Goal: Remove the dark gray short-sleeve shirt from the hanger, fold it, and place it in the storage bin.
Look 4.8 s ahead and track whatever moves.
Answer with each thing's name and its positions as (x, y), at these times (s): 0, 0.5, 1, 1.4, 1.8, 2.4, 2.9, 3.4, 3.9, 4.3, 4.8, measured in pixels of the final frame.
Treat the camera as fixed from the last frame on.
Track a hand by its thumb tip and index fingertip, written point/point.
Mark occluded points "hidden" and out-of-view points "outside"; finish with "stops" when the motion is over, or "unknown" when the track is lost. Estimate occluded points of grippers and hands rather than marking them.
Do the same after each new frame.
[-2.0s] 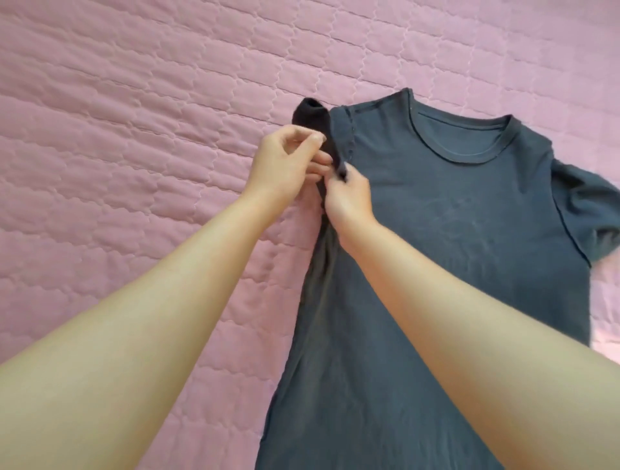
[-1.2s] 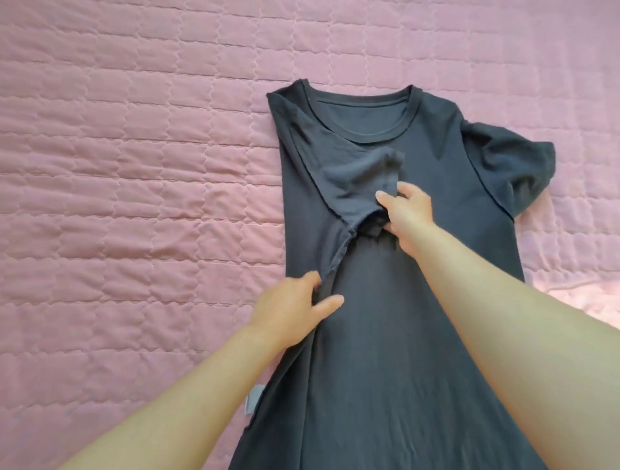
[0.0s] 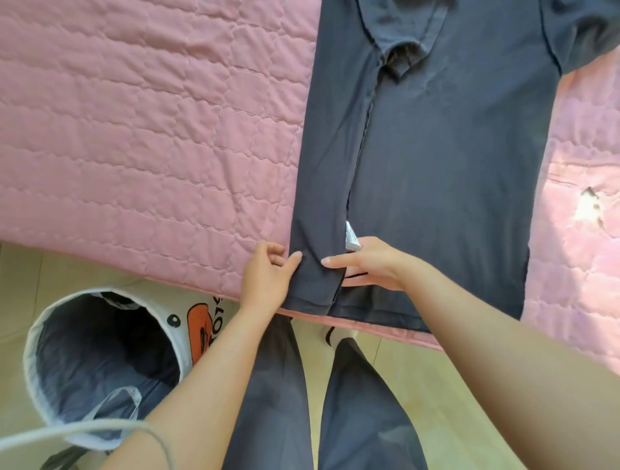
dark gray short-sleeve shirt: (426, 126) (426, 138) (434, 137) (434, 137) (434, 137) (446, 141) (444, 138) (465, 121) (397, 135) (394, 120) (403, 119)
left hand: (301, 251)/(283, 251) (307, 287)/(282, 297) (354, 207)/(350, 189) (437, 138)/(438, 94) (456, 131)/(482, 64) (478, 128)/(488, 69) (478, 128)/(490, 68) (489, 97)/(499, 51) (447, 11)/(439, 14) (437, 13)/(410, 14) (413, 186)/(398, 170)
right hand: (323, 265)/(323, 255) (329, 294)/(340, 301) (423, 208)/(412, 207) (545, 116)/(540, 114) (555, 92)/(563, 68) outside (594, 70)/(603, 67) outside (470, 68)/(471, 47) (435, 203)/(450, 201) (411, 323)/(403, 284)

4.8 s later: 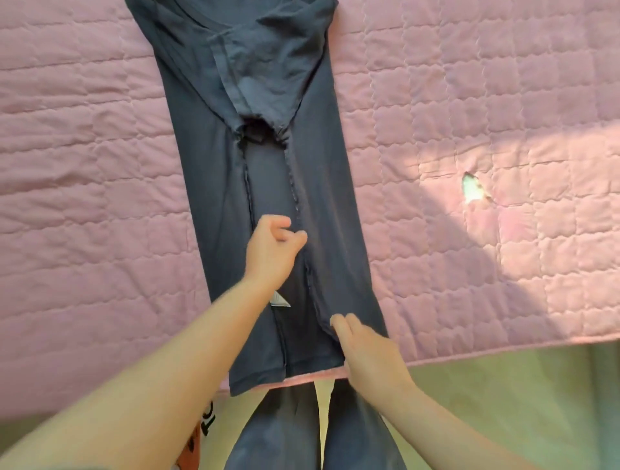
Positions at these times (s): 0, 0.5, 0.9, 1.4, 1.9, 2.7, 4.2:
dark gray short-sleeve shirt: (271, 179) (267, 183) (267, 183) (266, 188) (262, 149) (260, 131) (276, 252)
left hand: (306, 233)/(290, 221) (253, 291)/(251, 267) (253, 387)/(272, 326) (255, 358)/(278, 322) (194, 196)/(202, 173) (189, 170)/(183, 167) (239, 353)/(244, 346)
right hand: (357, 359)/(336, 324) (343, 310)/(333, 275) (352, 363)/(332, 300) (370, 351)/(347, 334) (343, 171)/(333, 153) (329, 143)/(333, 144) (380, 314)/(376, 311)

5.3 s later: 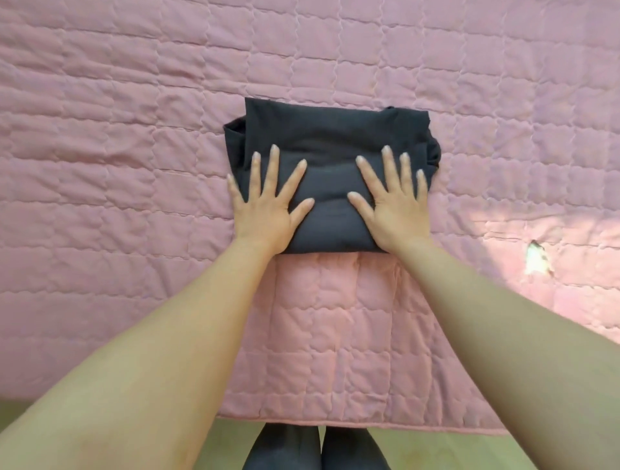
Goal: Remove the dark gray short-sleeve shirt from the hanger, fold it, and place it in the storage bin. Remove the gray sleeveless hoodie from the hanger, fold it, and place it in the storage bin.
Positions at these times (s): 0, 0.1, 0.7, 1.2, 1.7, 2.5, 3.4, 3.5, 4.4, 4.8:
dark gray short-sleeve shirt: (331, 179) (331, 179) (338, 192) (263, 354) outside outside (137, 413) (144, 408) stops
left hand: (311, 199)/(301, 160) (304, 197)/(284, 154) (265, 188)/(244, 186) (182, 385)/(169, 372) outside outside (165, 464)/(113, 457) (158, 464)/(113, 459) unknown
right hand: (354, 193)/(363, 157) (376, 188)/(399, 152) (406, 176)/(413, 170) (324, 324)/(320, 301) outside/(119, 456) (56, 461)/(60, 426) (162, 400)/(111, 390) (158, 403)/(110, 392) unknown

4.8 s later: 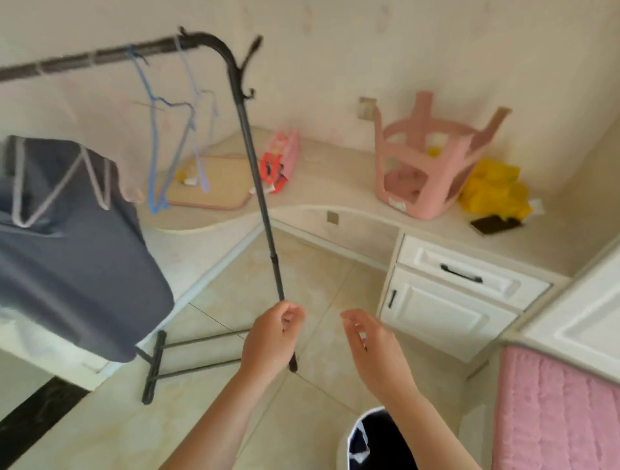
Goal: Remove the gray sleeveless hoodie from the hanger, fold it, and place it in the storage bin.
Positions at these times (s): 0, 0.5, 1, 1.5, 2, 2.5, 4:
gray sleeveless hoodie: (73, 257) (73, 257) (73, 257) (73, 257) (74, 253) (106, 248) (118, 307)
pale pink wire hanger: hidden outside outside outside outside outside (1, 196)
left hand: (303, 310)/(305, 316) (50, 308)/(62, 311) outside outside outside outside outside
right hand: (346, 319)/(337, 315) (137, 274)/(129, 278) outside outside outside outside outside

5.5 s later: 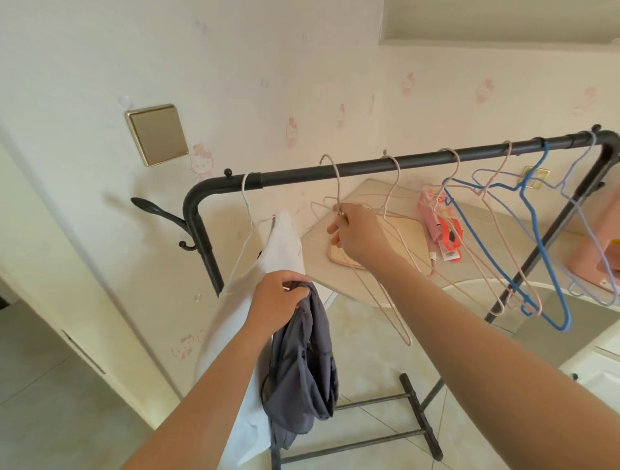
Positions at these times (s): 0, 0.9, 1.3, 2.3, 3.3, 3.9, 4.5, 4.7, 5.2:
gray sleeveless hoodie: (302, 363) (362, 434) outside hidden hidden hidden hidden hidden hidden
pale pink wire hanger: (356, 254) (342, 252) hidden hidden hidden hidden hidden hidden hidden
left hand: (305, 288)/(312, 282) (377, 376)/(390, 371) outside unknown
right hand: (345, 217)/(333, 208) (407, 336)/(397, 325) outside unknown

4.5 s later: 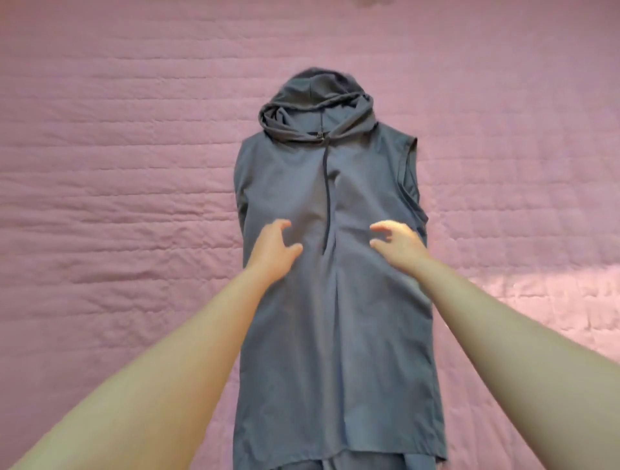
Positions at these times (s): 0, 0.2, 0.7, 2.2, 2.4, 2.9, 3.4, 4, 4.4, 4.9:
gray sleeveless hoodie: (334, 281) (334, 281) (334, 281) (333, 297) (334, 285) (335, 288) (338, 295) stops
left hand: (299, 248)/(286, 226) (298, 347)/(287, 314) (306, 467)/(306, 407) outside outside outside outside (276, 307)/(262, 273) (287, 231)/(274, 206) (286, 234)/(276, 210)
right hand: (372, 244)/(371, 229) (359, 332)/(364, 309) (376, 459)/(359, 404) outside/(508, 449) outside/(518, 452) outside/(508, 456) (450, 469)/outside (363, 296)/(352, 292) (337, 191)/(331, 183) (333, 108)/(321, 102)

